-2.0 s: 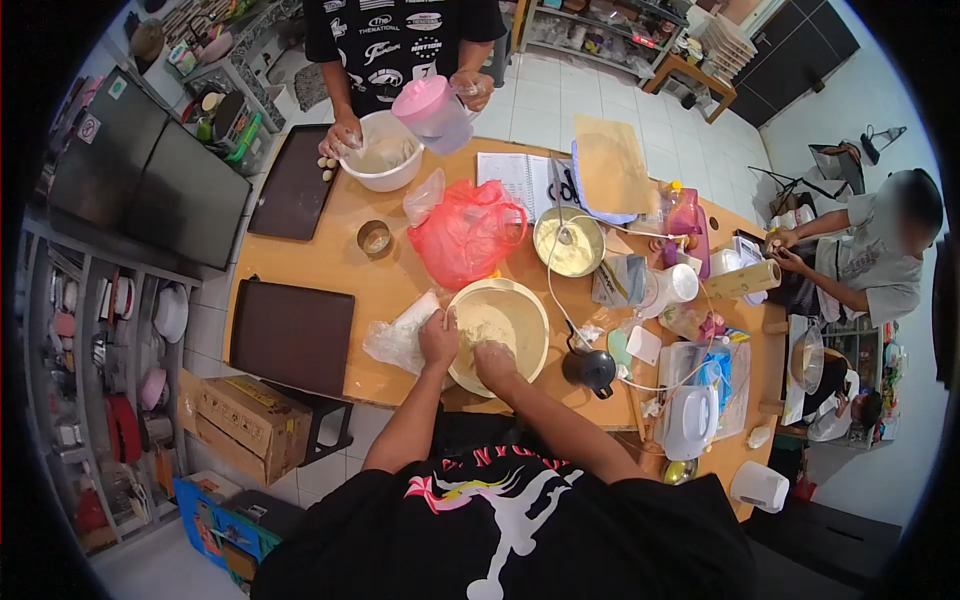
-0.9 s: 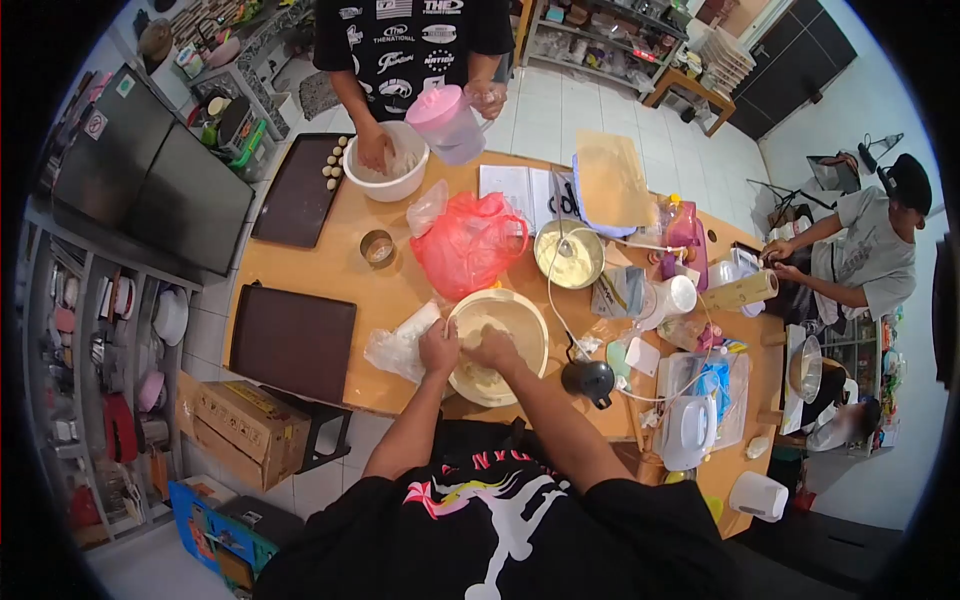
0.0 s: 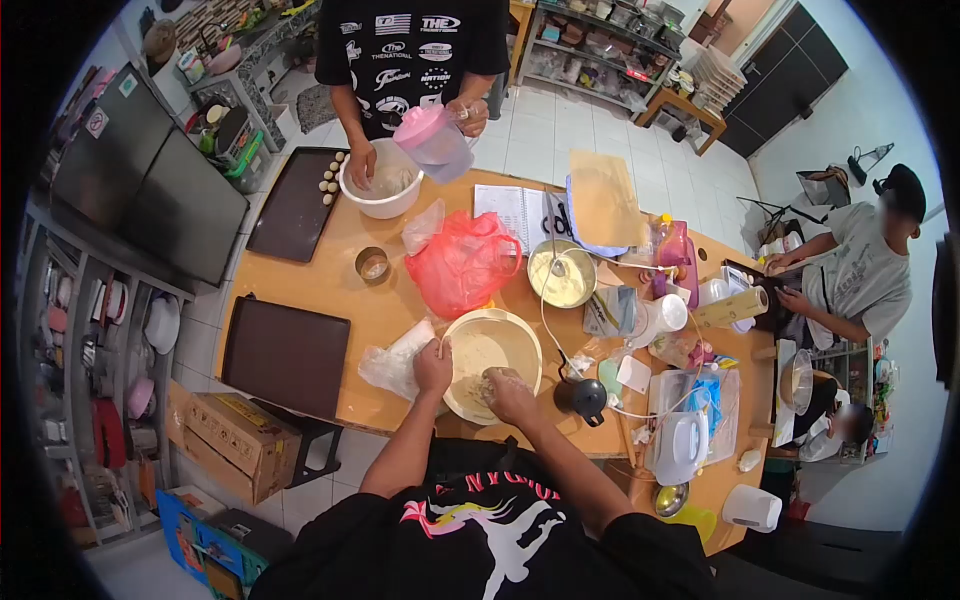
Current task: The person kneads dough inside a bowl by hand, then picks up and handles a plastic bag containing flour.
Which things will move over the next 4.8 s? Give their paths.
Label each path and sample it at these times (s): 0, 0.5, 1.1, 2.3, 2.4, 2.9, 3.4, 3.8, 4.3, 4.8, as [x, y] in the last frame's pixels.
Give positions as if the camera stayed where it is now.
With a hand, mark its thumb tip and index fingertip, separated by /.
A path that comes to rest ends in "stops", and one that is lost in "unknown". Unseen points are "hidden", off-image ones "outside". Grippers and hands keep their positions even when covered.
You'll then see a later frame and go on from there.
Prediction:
pale dough lump: [480, 385] [482, 387] [487, 367] stops
right hand: [485, 394]/[488, 377] [493, 397]/[493, 394] [499, 347]/[489, 353] [488, 381]/[499, 373] [488, 376]/[493, 379] [495, 361]/[504, 347] [480, 400]/[481, 387] [480, 396]/[474, 375] [487, 400]/[486, 373] [491, 404]/[480, 392]

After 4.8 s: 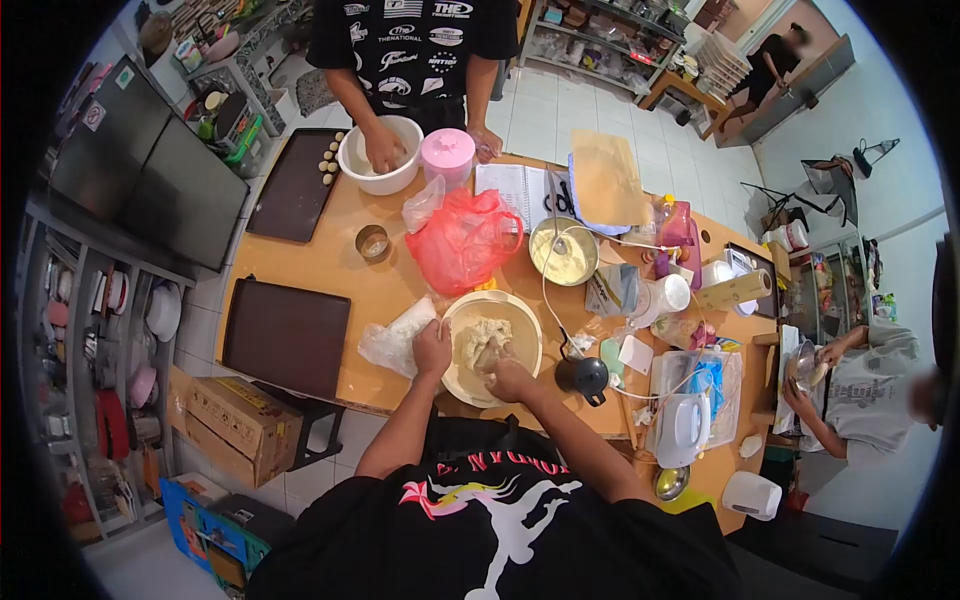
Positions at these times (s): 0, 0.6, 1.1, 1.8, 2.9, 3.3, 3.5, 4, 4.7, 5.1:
pale dough lump: [486, 342] [490, 342] [486, 335] [478, 339] [469, 346] [467, 350] [474, 347] [467, 344] [490, 360] [488, 360]
right hand: [492, 382]/[481, 370] [484, 373]/[473, 347] [475, 358]/[466, 345] [488, 316]/[494, 322] [461, 361]/[467, 360] [460, 359]/[460, 356] [481, 340]/[478, 331] [452, 345]/[468, 334] [494, 378]/[490, 364] [496, 373]/[501, 372]

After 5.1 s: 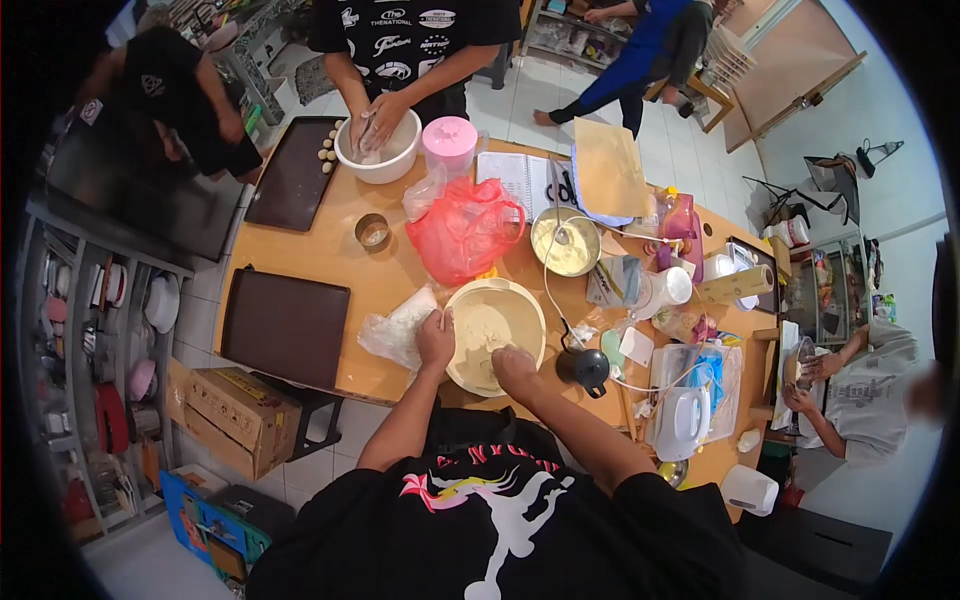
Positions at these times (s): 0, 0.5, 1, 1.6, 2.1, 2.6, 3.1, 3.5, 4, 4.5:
pale dough lump: [489, 351] [483, 346] [483, 327] [488, 334] [485, 345] [479, 341] [471, 335] [476, 340] [475, 326] [482, 327]
right hand: [497, 364]/[501, 362] [476, 335]/[477, 344] [503, 302]/[489, 305] [494, 303]/[501, 304] [491, 351]/[492, 347] [480, 365]/[479, 363] [469, 349]/[474, 346] [489, 371]/[487, 354] [494, 356]/[485, 336] [508, 337]/[519, 329]

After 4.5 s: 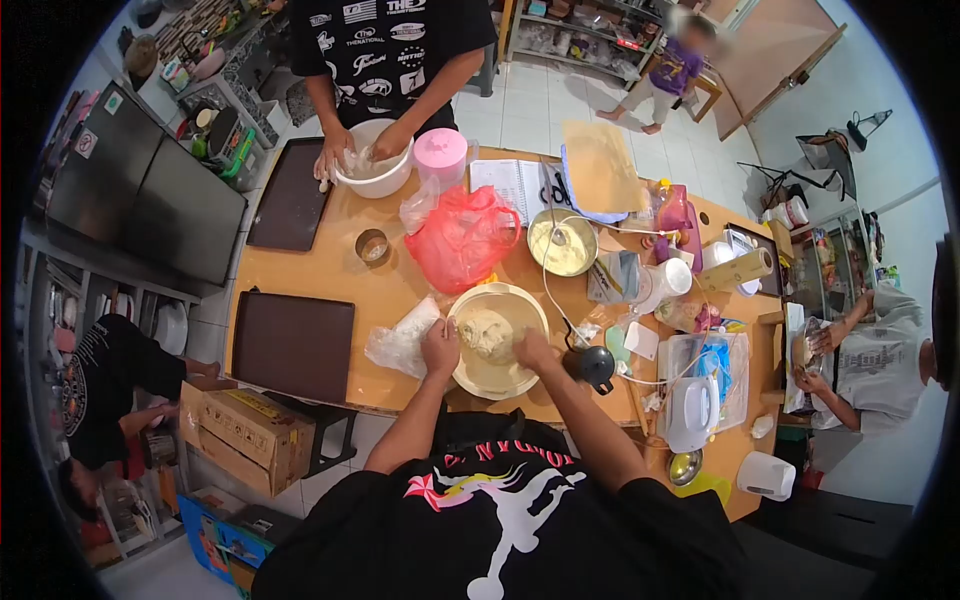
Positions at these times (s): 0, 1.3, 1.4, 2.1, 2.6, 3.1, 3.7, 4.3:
pale dough lump: [486, 333] [470, 335] [468, 331] [478, 329] [474, 321] [484, 357] [474, 348] [479, 333]
right hand: [513, 340]/[522, 332] [469, 338]/[476, 336] [465, 335]/[473, 328] [500, 319]/[503, 314] [463, 321]/[473, 316] [492, 373]/[496, 372] [466, 350]/[469, 358] [471, 329]/[459, 331]

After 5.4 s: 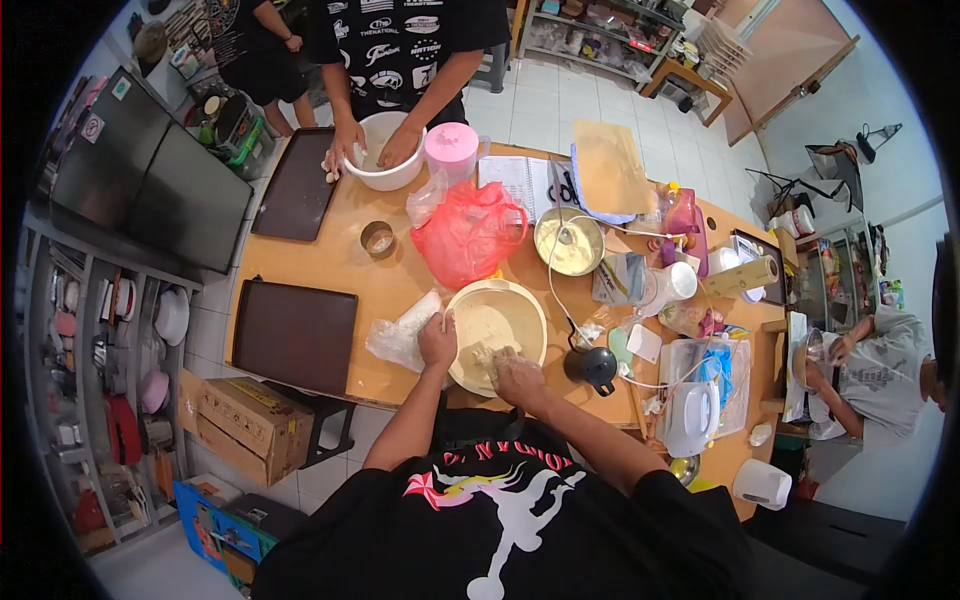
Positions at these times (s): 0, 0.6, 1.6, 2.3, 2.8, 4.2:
pale dough lump: [483, 357] [491, 350] [494, 351] [483, 350] [482, 342] [491, 338]
right hand: [500, 370]/[499, 366] [485, 362]/[489, 361] [493, 363]/[498, 361] [488, 364]/[499, 339] [481, 354]/[494, 328] [509, 355]/[497, 338]

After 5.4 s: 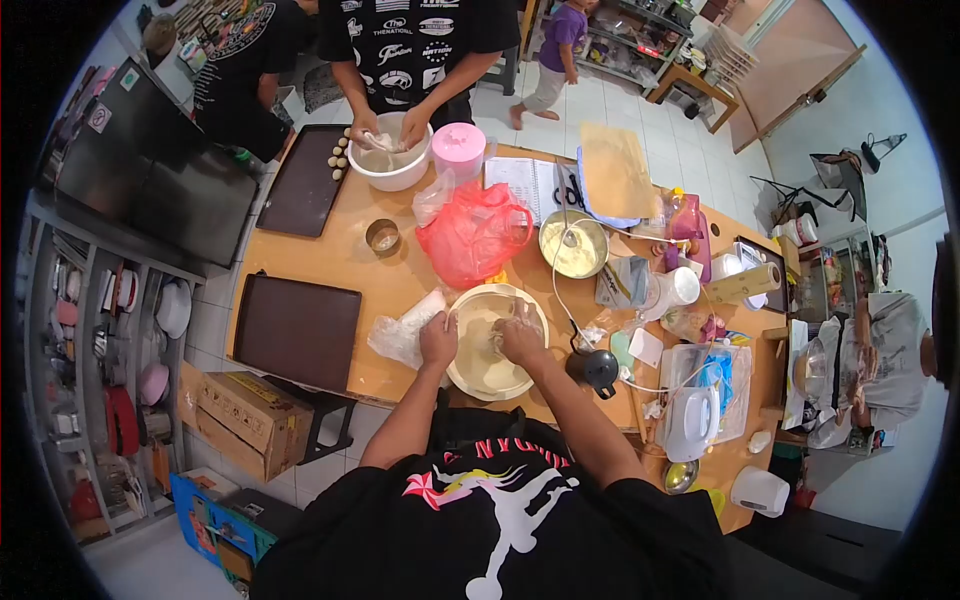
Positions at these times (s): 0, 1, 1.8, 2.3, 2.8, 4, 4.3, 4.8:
pale dough lump: [504, 333] [492, 349] [491, 337] [496, 332] [498, 337] [494, 327] [500, 330] [498, 334]
right hand: [504, 336]/[499, 323] [475, 372]/[469, 359] [513, 309]/[493, 305] [542, 305]/[521, 299] [489, 348]/[490, 321] [485, 338]/[493, 308] [491, 329]/[503, 311] [489, 341]/[496, 322]

